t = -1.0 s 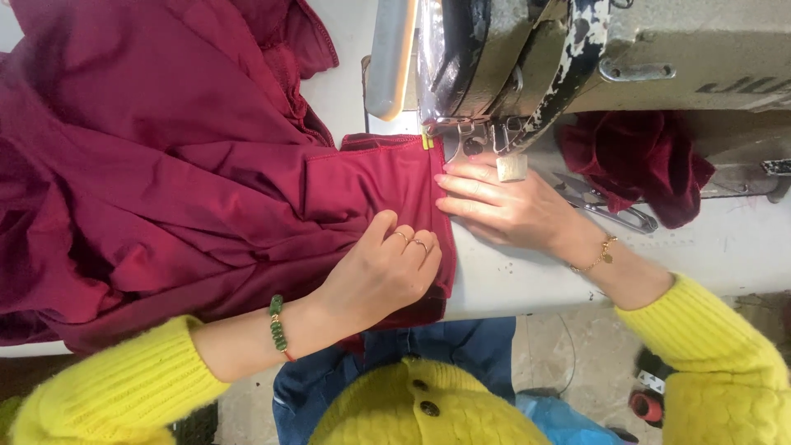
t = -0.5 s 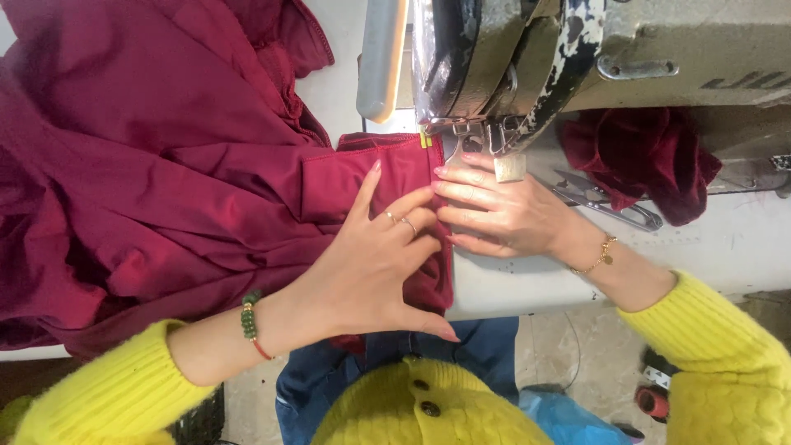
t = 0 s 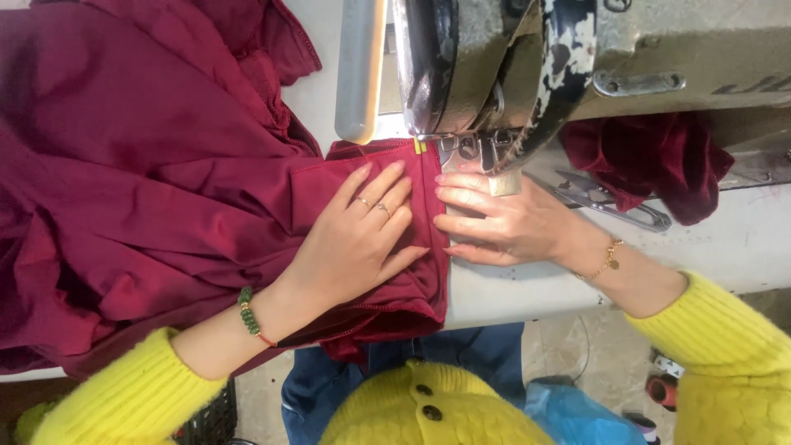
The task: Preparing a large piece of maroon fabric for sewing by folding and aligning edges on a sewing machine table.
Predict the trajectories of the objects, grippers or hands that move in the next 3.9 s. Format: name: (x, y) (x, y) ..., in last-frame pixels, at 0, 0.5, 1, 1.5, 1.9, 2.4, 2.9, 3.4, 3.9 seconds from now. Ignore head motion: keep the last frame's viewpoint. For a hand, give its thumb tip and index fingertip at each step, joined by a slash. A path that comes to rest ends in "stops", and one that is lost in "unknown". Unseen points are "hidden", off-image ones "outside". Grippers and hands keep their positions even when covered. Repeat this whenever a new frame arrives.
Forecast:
left hand: (427, 248)/(405, 211) (432, 248)/(419, 180) (433, 239)/(420, 184) (434, 238)/(417, 184) (431, 223)/(415, 168) (426, 217)/(411, 162) (425, 221)/(411, 161) (424, 217)/(408, 171) (429, 308)/(418, 199)
right hand: (446, 248)/(440, 223) (446, 249)/(443, 222) (446, 232)/(438, 187) (452, 233)/(437, 182) (455, 227)/(439, 175) (449, 226)/(433, 170) (444, 227)/(429, 167) (446, 229)/(431, 173) (458, 227)/(447, 192)

